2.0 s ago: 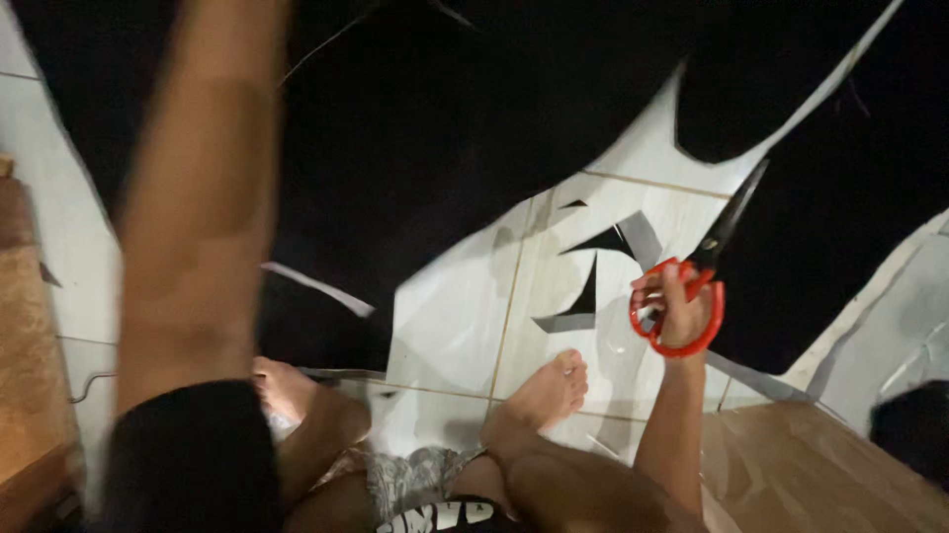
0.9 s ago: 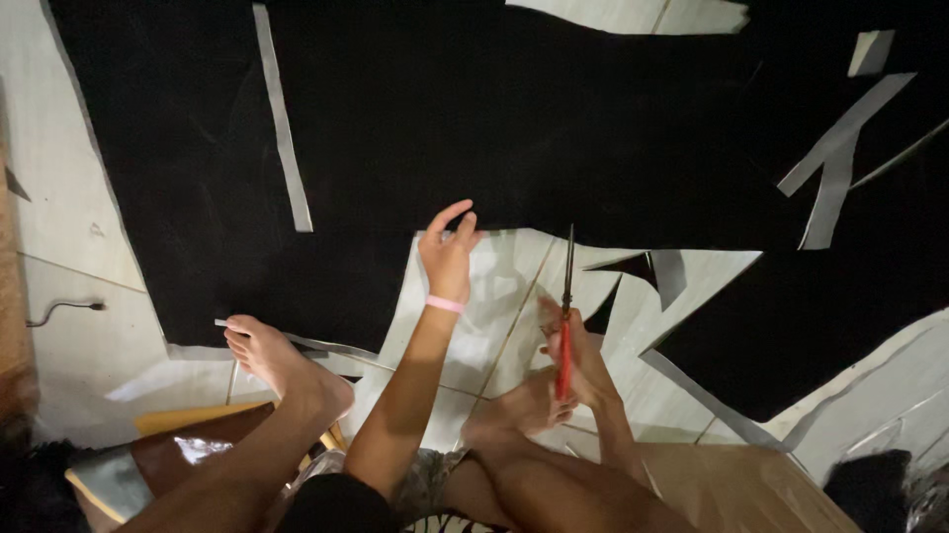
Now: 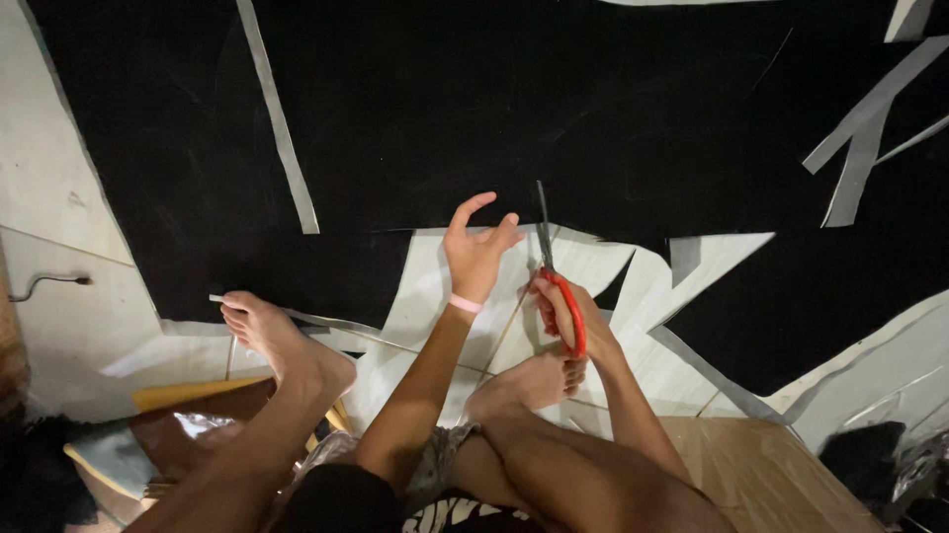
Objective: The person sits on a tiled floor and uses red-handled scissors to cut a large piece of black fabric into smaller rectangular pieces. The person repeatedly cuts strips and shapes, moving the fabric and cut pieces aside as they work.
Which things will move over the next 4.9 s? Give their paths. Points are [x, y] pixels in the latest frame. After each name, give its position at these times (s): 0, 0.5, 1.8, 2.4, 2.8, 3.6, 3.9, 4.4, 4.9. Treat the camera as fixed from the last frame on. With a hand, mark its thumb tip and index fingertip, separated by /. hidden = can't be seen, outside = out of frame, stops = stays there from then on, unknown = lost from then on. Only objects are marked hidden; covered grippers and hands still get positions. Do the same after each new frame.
red-handled scissors: [553, 277] [552, 274] [545, 274] [548, 277] [545, 262] [558, 281] [525, 331] [376, 269] [361, 270]
black fabric panel with grey edge: [549, 116] [546, 116] [532, 116] [533, 119] [534, 118] [532, 117] [498, 115] [486, 119] [472, 121]
left hand: [511, 219]/[495, 196] [513, 222]/[494, 195] [512, 224]/[487, 197] [513, 227]/[489, 198] [514, 231]/[488, 202] [347, 267]/[364, 211] [376, 219]/[391, 182] [335, 216]/[345, 204] [321, 223]/[328, 209]
right hand: [543, 279]/[537, 303] [544, 277]/[539, 301] [540, 284]/[541, 303] [548, 289]/[546, 300] [543, 270]/[545, 284] [537, 282]/[529, 287] [505, 336]/[500, 350] [363, 275]/[346, 271] [343, 281]/[332, 280]

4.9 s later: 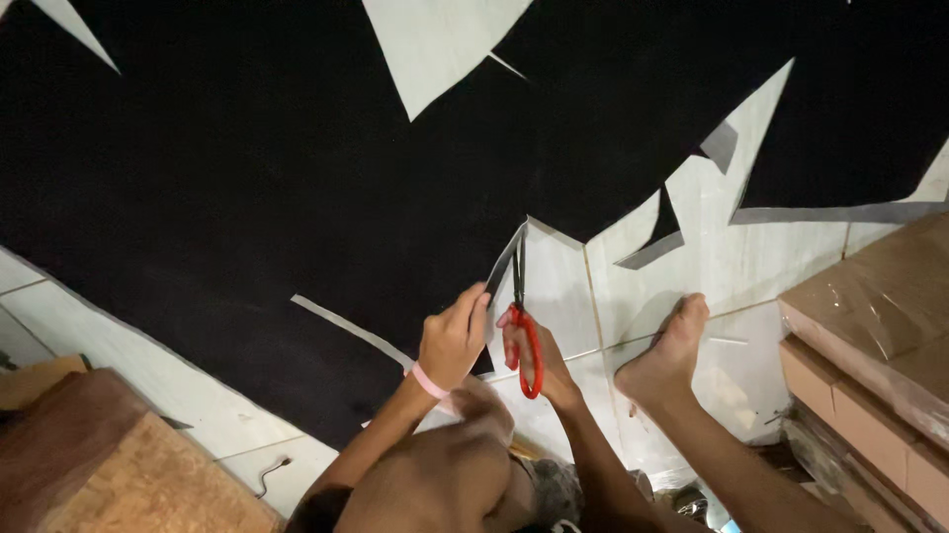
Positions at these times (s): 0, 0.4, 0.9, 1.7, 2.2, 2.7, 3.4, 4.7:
red-handled scissors: [520, 314] [532, 303] [534, 314] [536, 318] [535, 319] [541, 311] [539, 276] [531, 237]
black fabric panel with grey edge: [541, 141] [540, 164] [541, 172] [537, 171] [537, 173] [534, 170] stops
left hand: [479, 297]/[476, 284] [499, 323]/[496, 304] [437, 180]/[402, 171] [415, 169]/[402, 181] [417, 171]/[399, 181] [417, 175]/[398, 184] [414, 183]/[396, 190] [402, 195]/[389, 203]
right hand: [515, 331]/[503, 335] [520, 296]/[514, 314] [522, 296]/[514, 321] [528, 294]/[512, 318] [517, 310]/[518, 329] [526, 306]/[526, 313] [528, 280]/[527, 288] [529, 248]/[531, 272]

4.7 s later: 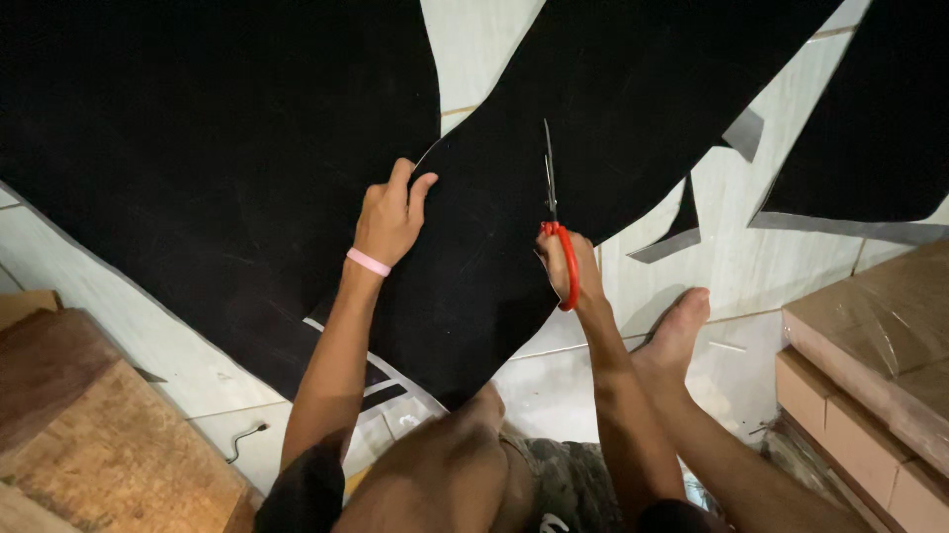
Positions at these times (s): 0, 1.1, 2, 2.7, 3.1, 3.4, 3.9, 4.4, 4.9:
red-handled scissors: [555, 227] [645, 267] [743, 146] outside [719, 37] [611, 104] [693, 110] [651, 135] [462, 220]
black fabric panel with grey edge: [560, 155] [564, 148] [670, 65] [714, 69] [516, 2] [490, 55] outside outside outside
left hand: [430, 175]/[416, 183] [387, 80]/[381, 85] [588, 20]/[586, 4] [371, 89]/[345, 51] [358, 92]/[393, 79] [413, 112]/[389, 80] outside [311, 168]/[277, 152] [338, 374]/[286, 409]
right hand: [552, 237]/[552, 262] [628, 261]/[619, 273] [704, 153]/[731, 163] outside [655, 84]/[684, 64] [597, 124]/[600, 107] [662, 130]/[664, 134] [613, 152]/[618, 156] [452, 252]/[461, 237]

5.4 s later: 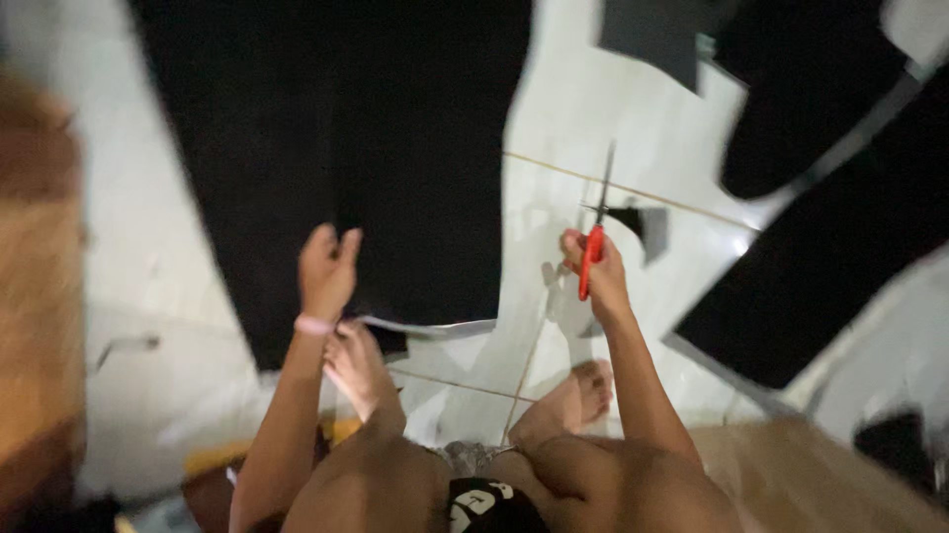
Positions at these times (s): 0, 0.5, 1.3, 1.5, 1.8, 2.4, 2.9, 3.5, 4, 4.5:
red-handled scissors: [596, 232] [645, 190] [656, 175] [716, 256] [683, 309] [549, 287] [552, 281] [552, 282] [550, 271] [549, 270]
black fabric panel with white band: [423, 126] [401, 154] [453, 154] [549, 147] [564, 135] [561, 141] stops
left hand: [353, 228]/[334, 250] [315, 256]/[277, 257] [239, 177]/[200, 165] [389, 174]/[377, 154] [479, 229]/[465, 209] [506, 225]/[499, 203] [508, 220]/[508, 207] [510, 222]/[508, 207] [512, 228]/[511, 211] [511, 234]/[509, 219]
right hand: [568, 239]/[571, 234] [617, 191]/[617, 193] [607, 172]/[634, 177] [676, 226]/[692, 241] [677, 300]/[653, 312] [544, 283]/[541, 315] [546, 282]/[548, 312] [548, 289]/[551, 309] [548, 275]/[548, 306] [544, 276]/[549, 298]

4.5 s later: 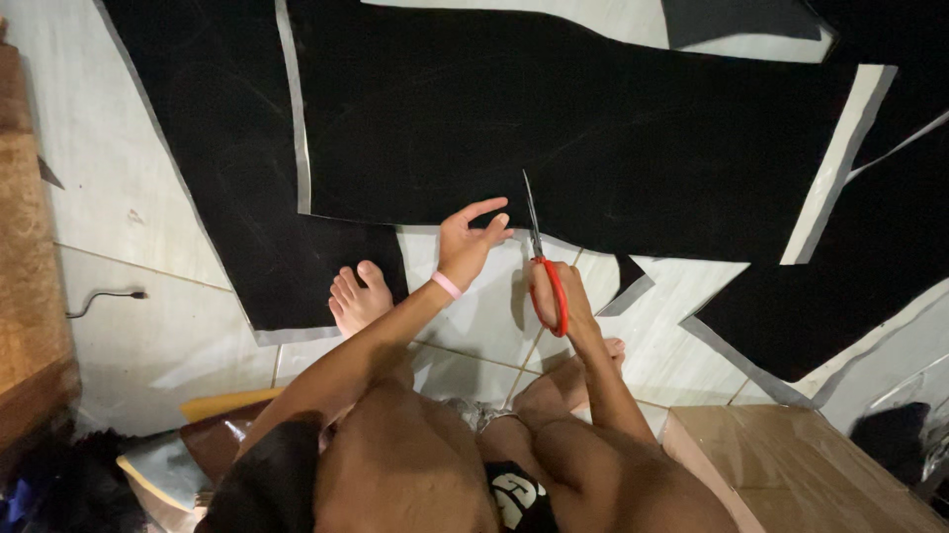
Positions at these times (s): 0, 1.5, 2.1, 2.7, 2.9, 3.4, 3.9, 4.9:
red-handled scissors: [541, 261] [671, 319] [551, 269] [541, 260] [543, 258] [542, 259] [542, 255] [587, 306]
black fabric panel with white band: [564, 130] hidden [555, 91] [561, 98] [559, 98] [559, 99] [563, 107] [557, 120]
right hand: [535, 267]/[539, 289] [661, 311]/[636, 314] [542, 266]/[535, 293] [536, 261]/[532, 288] [538, 262]/[535, 290] [538, 264]/[535, 291] [538, 262]/[535, 283] [574, 302]/[556, 318]

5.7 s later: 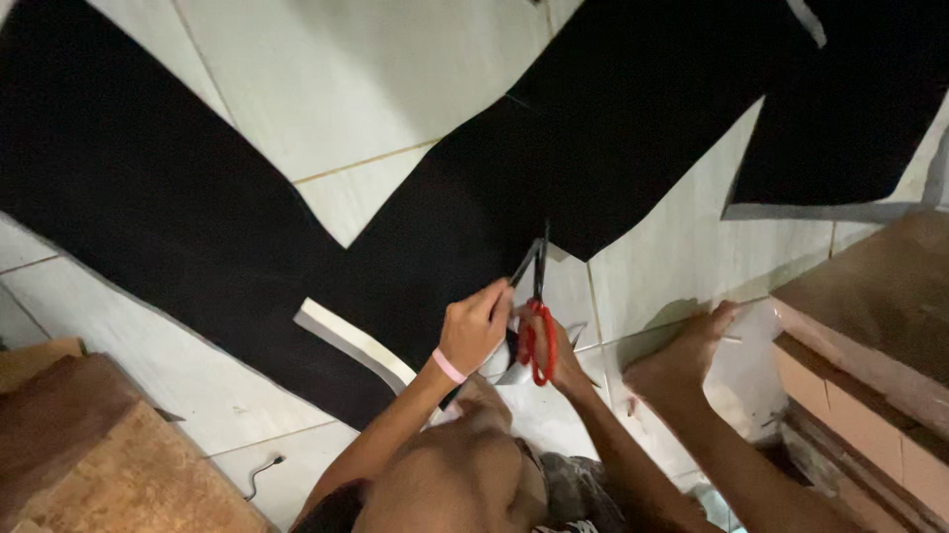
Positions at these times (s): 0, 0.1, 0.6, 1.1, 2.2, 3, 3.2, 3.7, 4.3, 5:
red-handled scissors: [538, 308] [535, 320] [530, 319] [546, 313] [546, 292] [541, 250] [541, 243] [545, 229] [546, 247] [757, 201]
black fabric panel with white band: [541, 170] [546, 181] [548, 176] [547, 163] [540, 164] [537, 161] [536, 162] [537, 164] [425, 267] [674, 92]
left hand: [511, 296]/[507, 281] [511, 304]/[508, 287] [408, 200]/[389, 202] [401, 203]/[387, 217] [402, 211]/[389, 225] [397, 215]/[388, 226] [397, 216]/[387, 227] [397, 220]/[386, 233] [351, 228]/[349, 236] outside
right hand: [533, 311]/[517, 324] [526, 305]/[512, 322] [521, 308]/[519, 329] [534, 297]/[528, 320] [537, 289]/[536, 294] [540, 258]/[533, 279] [537, 246]/[533, 273] [539, 235]/[540, 262] [542, 256]/[546, 287] [733, 228]/[717, 232]

